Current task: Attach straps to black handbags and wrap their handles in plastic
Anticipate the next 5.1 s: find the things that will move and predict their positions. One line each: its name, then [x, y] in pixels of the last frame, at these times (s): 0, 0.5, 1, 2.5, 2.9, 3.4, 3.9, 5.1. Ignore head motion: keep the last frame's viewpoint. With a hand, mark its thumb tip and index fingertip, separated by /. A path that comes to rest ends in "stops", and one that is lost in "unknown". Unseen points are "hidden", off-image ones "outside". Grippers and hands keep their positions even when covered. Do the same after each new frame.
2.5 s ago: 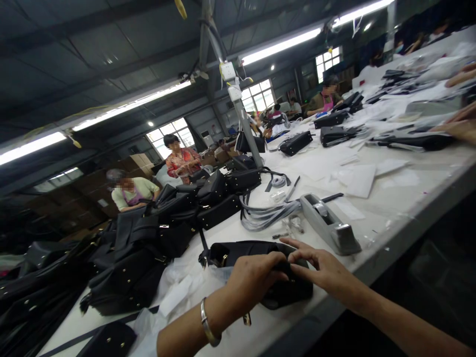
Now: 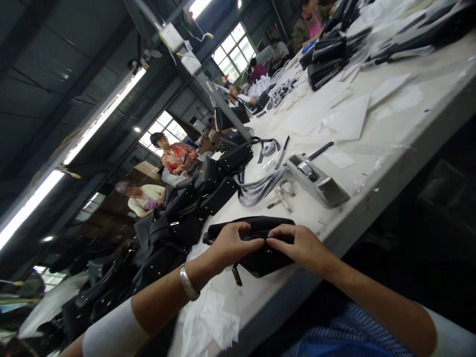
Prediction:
black handbag with gold clasp: [257, 246] [255, 246] [255, 246] [226, 260] [226, 260] [226, 260] [226, 260] [205, 274]
black strap with clear plastic sleeve: [257, 236] [255, 236] [257, 239] [194, 239] [171, 225] [73, 250] [128, 293] [226, 213]
left hand: [265, 241]/[259, 239] [265, 241]/[263, 240] [262, 243]/[260, 239] [186, 246]/[195, 245] [134, 264]/[161, 252] [27, 269]/[54, 261] [102, 236]/[122, 238] [171, 234]/[175, 226]
right hand: [269, 239]/[268, 242] [267, 239]/[271, 239] [268, 240]/[272, 240] [193, 248]/[188, 234] [184, 206]/[193, 205] [39, 263]/[77, 217] [95, 264]/[136, 251] [206, 239]/[225, 242]

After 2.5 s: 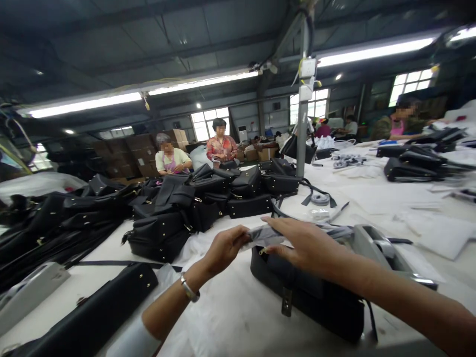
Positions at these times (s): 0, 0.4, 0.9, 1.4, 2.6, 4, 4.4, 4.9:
black handbag with gold clasp: [305, 291] [305, 291] [305, 291] [305, 291] [295, 289] [308, 304] stops
black strap with clear plastic sleeve: [264, 236] [273, 211] [335, 190] [438, 291] [349, 243] [377, 232] [375, 202] [346, 224]
left hand: [248, 236]/[251, 241] [219, 220]/[227, 225] [226, 166]/[226, 173] [278, 184]/[268, 196] [230, 212]/[231, 208] [312, 245]/[312, 242] [309, 248]/[308, 253] [308, 250]/[314, 237]
right hand: [271, 246]/[263, 228] [304, 204]/[305, 209] [321, 181]/[288, 154] [297, 211]/[308, 224] [292, 248]/[304, 266] [337, 168]/[307, 177] [360, 186]/[338, 187] [316, 228]/[308, 229]

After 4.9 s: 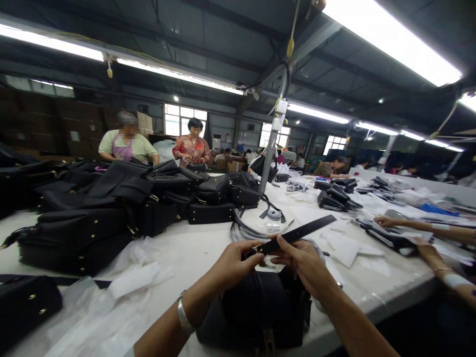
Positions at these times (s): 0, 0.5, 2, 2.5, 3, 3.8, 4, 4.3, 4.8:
black strap with clear plastic sleeve: [297, 235] [294, 240] [300, 242] [263, 270] [253, 272] [255, 271] [258, 272] stops
left hand: [266, 257]/[271, 246] [265, 252]/[269, 242] [249, 267]/[247, 250] [246, 264]/[242, 249] [241, 257]/[241, 251] [163, 243]/[174, 229] [224, 263]/[224, 241] [229, 269]/[230, 254] [214, 236]/[220, 237]
right hand: [276, 237]/[268, 238] [277, 239]/[273, 237] [358, 213]/[347, 208] [266, 250]/[281, 273] [244, 271]/[239, 249] [238, 253]/[235, 244] [235, 252]/[233, 243] [246, 250]/[245, 245] [248, 258]/[246, 250]

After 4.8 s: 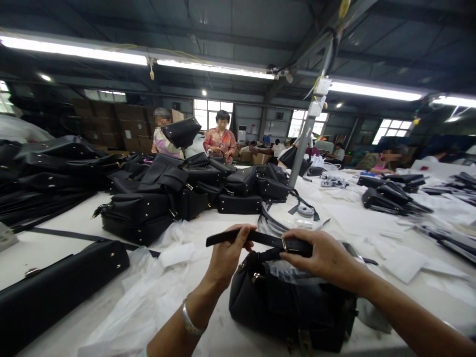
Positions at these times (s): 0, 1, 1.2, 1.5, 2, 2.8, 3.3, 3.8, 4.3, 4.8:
black handbag with gold clasp: [292, 301] [341, 348] [313, 332] [300, 326] [294, 318] [295, 325] [292, 320] [290, 321] [295, 319] [296, 328]
black strap with clear plastic sleeve: [297, 269] [345, 296] [327, 289] [318, 278] [302, 269] [298, 276] [300, 275] [333, 279] [337, 273] [349, 278]
left hand: [249, 226]/[254, 227] [272, 248]/[267, 226] [261, 271]/[265, 255] [263, 270]/[261, 256] [266, 273]/[261, 259] [271, 288]/[263, 271] [257, 276]/[257, 261] [263, 276]/[257, 264] [182, 272]/[178, 264] [275, 271]/[278, 265]
right hand: [283, 253]/[281, 244] [321, 195]/[308, 204] [373, 159]/[362, 170] [320, 229]/[326, 245] [278, 263]/[292, 280] [266, 274]/[285, 287] [269, 279]/[269, 262] [263, 279]/[262, 268] [261, 280]/[262, 270] [295, 269]/[297, 277]

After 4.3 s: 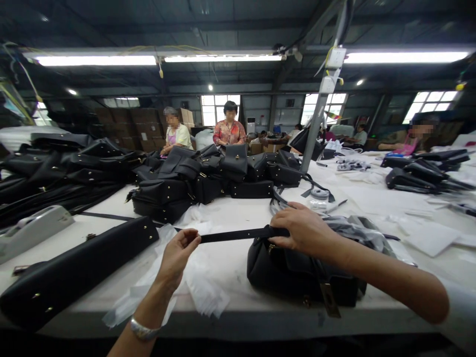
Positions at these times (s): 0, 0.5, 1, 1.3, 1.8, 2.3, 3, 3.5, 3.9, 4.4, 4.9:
black handbag with gold clasp: [305, 270] [304, 272] [315, 276] [322, 278] [320, 282] [319, 280] [325, 279] [333, 283] [336, 287] [329, 280] [322, 272]
black strap with clear plastic sleeve: [346, 229] [356, 229] [357, 220] [370, 215] [377, 213] [376, 212] [371, 213] [376, 217] [375, 227] [362, 225] [327, 219]
left hand: [203, 235]/[199, 231] [285, 228]/[288, 227] [298, 224]/[300, 222] [301, 226]/[305, 218] [302, 221]/[297, 234] [304, 221]/[295, 234] [301, 217]/[302, 203] [299, 220]/[299, 219] [301, 228]/[299, 225] [276, 231]/[279, 235] [241, 240]/[245, 244]
right hand: [272, 239]/[273, 233] [304, 226]/[306, 235] [308, 223]/[296, 227] [316, 205]/[306, 208] [324, 197]/[320, 201] [328, 206]/[321, 206] [302, 228]/[292, 207] [300, 232]/[288, 223] [295, 235]/[283, 238] [280, 250]/[275, 228] [329, 207]/[322, 200]

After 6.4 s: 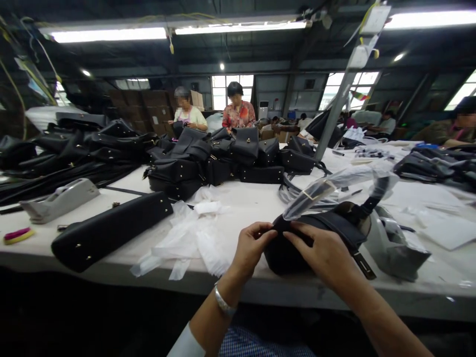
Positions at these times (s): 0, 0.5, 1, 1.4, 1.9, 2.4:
black handbag with gold clasp: [314, 240] [312, 242] [311, 246] [310, 245] [310, 247] [316, 250]
black strap with clear plastic sleeve: [338, 182] [346, 189] [345, 190] [339, 188] [341, 191] [351, 196]
left hand: [278, 231]/[276, 228] [281, 233]/[280, 231] [281, 235]/[282, 232] [283, 234]/[286, 232] [284, 237]/[283, 234] [290, 241]/[287, 240]
right hand: [286, 233]/[286, 223] [287, 233]/[289, 230] [289, 237]/[291, 233] [290, 238]/[292, 232] [291, 239]/[295, 236] [295, 240]/[298, 238]

